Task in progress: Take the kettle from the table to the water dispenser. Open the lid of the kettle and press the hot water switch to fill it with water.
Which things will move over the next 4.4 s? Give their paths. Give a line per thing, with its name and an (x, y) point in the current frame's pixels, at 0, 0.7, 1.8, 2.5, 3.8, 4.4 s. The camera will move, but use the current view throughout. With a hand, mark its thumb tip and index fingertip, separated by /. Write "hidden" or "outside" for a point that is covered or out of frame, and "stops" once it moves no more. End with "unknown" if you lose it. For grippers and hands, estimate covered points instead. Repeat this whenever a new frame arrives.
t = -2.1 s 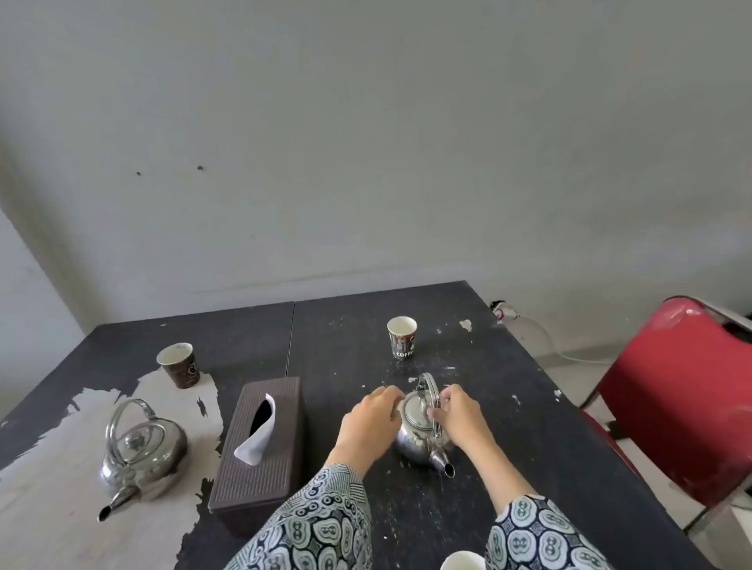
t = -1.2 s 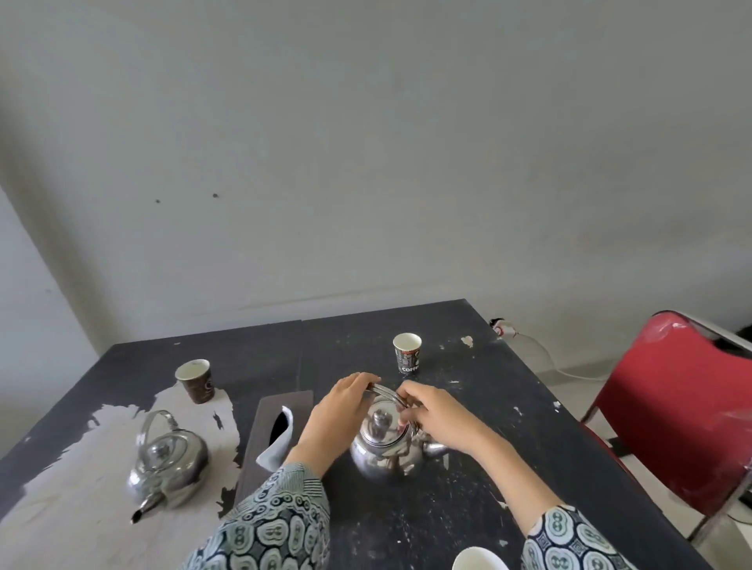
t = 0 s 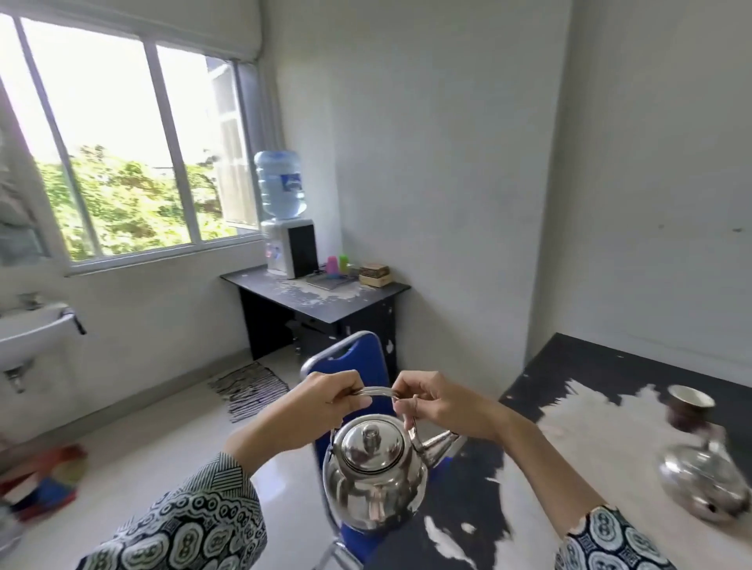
steel kettle: (375, 472) (232, 377) (187, 277) (228, 264) (252, 263) (253, 263)
steel kettle lid: (371, 443) (227, 357) (183, 266) (226, 257) (252, 256) (252, 257)
left hand: (371, 397)/(358, 409) (230, 337)/(220, 343) (193, 259)/(182, 259) (231, 255)/(229, 256) (250, 259)/(253, 259) (254, 264)/(258, 257)
right hand: (392, 405)/(394, 409) (247, 338)/(246, 340) (199, 262)/(199, 262) (235, 256)/(236, 257) (258, 266)/(257, 262) (257, 262)/(260, 258)

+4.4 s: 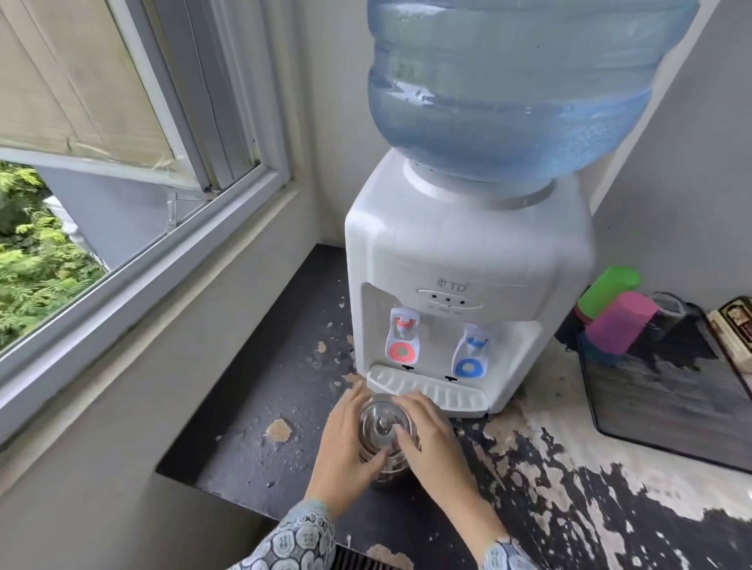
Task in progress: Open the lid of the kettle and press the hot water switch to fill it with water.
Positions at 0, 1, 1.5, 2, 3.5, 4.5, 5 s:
steel kettle: (384, 441) (381, 442) (380, 441) (383, 442) (387, 438) (403, 386) (401, 384)
steel kettle lid: (383, 425) (380, 419) (379, 422) (393, 404) (490, 472) stops
left hand: (394, 448)/(380, 393) (395, 442)/(380, 388) (402, 448)/(383, 395) (407, 453)/(384, 397) (408, 471)/(368, 396) (419, 409)/(379, 344) (420, 409)/(368, 346)
right hand: (396, 422)/(391, 393) (373, 417)/(382, 392) (377, 417)/(379, 396) (399, 399)/(394, 406) (439, 435)/(434, 426) (457, 387)/(458, 382) (416, 370)/(422, 363)

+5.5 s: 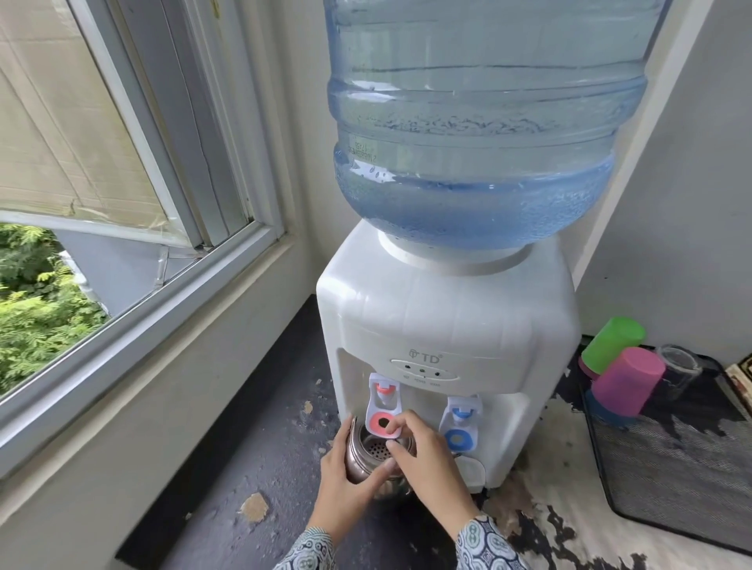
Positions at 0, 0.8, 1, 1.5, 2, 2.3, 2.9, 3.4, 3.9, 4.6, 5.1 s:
left hand: (397, 470)/(355, 414) (391, 450)/(357, 407) stops
right hand: (389, 440)/(387, 434) (387, 422)/(383, 411) (395, 433)/(399, 402) (406, 459)/(400, 459) (404, 466)/(402, 462) (407, 455)/(401, 450) (386, 426)/(377, 408) (396, 415)/(394, 412) (391, 421)/(397, 417) (389, 420)/(402, 432) (389, 431)/(403, 447)

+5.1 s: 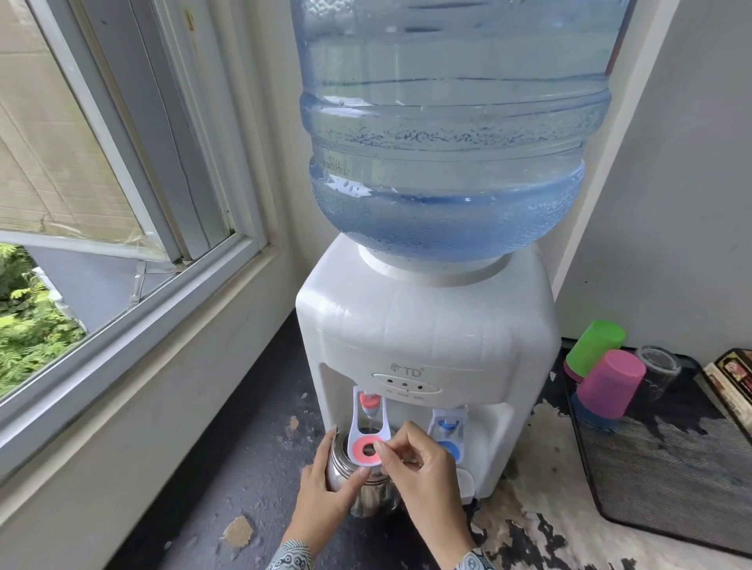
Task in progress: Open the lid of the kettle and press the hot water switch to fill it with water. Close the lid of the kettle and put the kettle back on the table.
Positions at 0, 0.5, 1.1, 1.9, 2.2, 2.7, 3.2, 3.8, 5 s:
steel kettle: (367, 479) (366, 481) (370, 474) (366, 519) (354, 552) (344, 561) (339, 564) outside outside
steel kettle lid: outside outside outside outside outside outside (368, 536) outside outside
left hand: (375, 470)/(340, 424) (370, 472)/(336, 425) (378, 478)/(340, 426) (366, 549)/(342, 477) outside/(332, 503) outside/(326, 506) outside/(322, 509) outside/(344, 534) outside/(346, 525)
right hand: (374, 446)/(388, 463) (373, 450)/(385, 466) (397, 469)/(406, 478) (440, 532)/(436, 529) (434, 565)/(429, 564) outside (419, 521)/(426, 500) (343, 548)/(347, 522) outside/(343, 524)

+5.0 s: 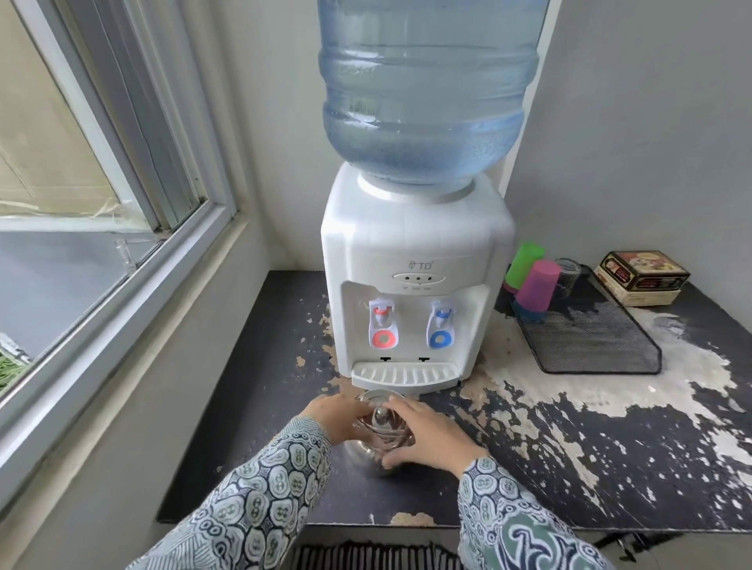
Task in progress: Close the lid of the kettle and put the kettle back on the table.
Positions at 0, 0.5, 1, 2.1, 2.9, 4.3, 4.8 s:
steel kettle: (380, 437) (396, 446) (658, 550) hidden hidden hidden hidden
steel kettle lid: (382, 421) (401, 425) (721, 550) hidden hidden hidden hidden
left hand: (380, 437)/(377, 406) (407, 400)/(380, 407) (751, 514)/(630, 487) unknown
right hand: (379, 457)/(378, 401) (397, 407)/(404, 396) (731, 515)/outside unknown

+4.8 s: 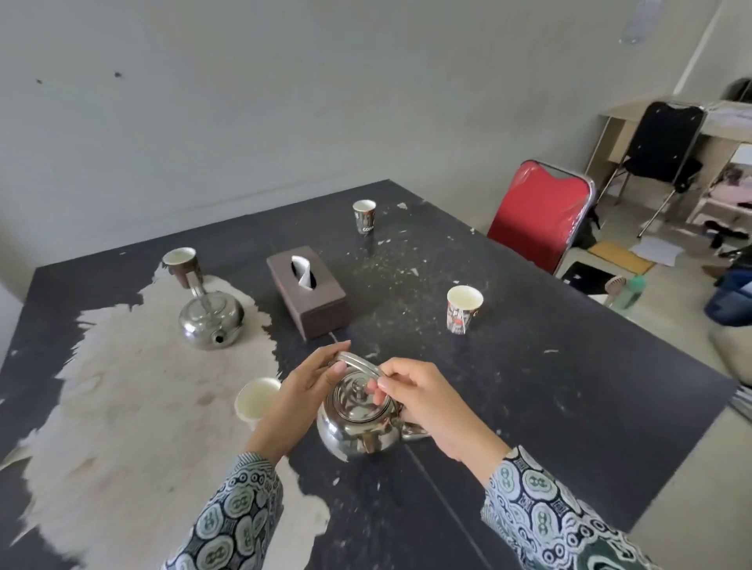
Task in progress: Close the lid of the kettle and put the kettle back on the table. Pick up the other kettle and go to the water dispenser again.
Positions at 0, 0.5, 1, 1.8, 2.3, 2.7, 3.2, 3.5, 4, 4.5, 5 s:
steel kettle: (360, 418) (387, 311) (382, 257) (390, 251) stops
steel kettle lid: (358, 397) (385, 294) (382, 243) (390, 239) stops
steel kettle: (211, 320) (211, 320) (211, 320) (211, 320) (211, 320) (211, 320) (206, 326) (206, 328) (216, 324) (223, 303) (207, 358)
left hand: (346, 366)/(356, 348) (387, 283)/(368, 260) (347, 276)/(327, 257) (353, 283)/(321, 267) (336, 279)/(324, 269) (230, 295)/(227, 287) (174, 403)/(146, 396) (174, 401)/(141, 391) (177, 400)/(143, 391) (135, 395)/(128, 386) (104, 307)/(93, 269)
right hand: (379, 379)/(369, 392) (400, 272)/(393, 282) (396, 229)/(391, 231) (401, 228)/(395, 234) (394, 214)/(397, 207) (297, 226)/(294, 229) (196, 301)/(202, 301) (189, 296)/(188, 304) (207, 295)/(203, 303) (216, 263)/(217, 274) (218, 293)/(213, 308)

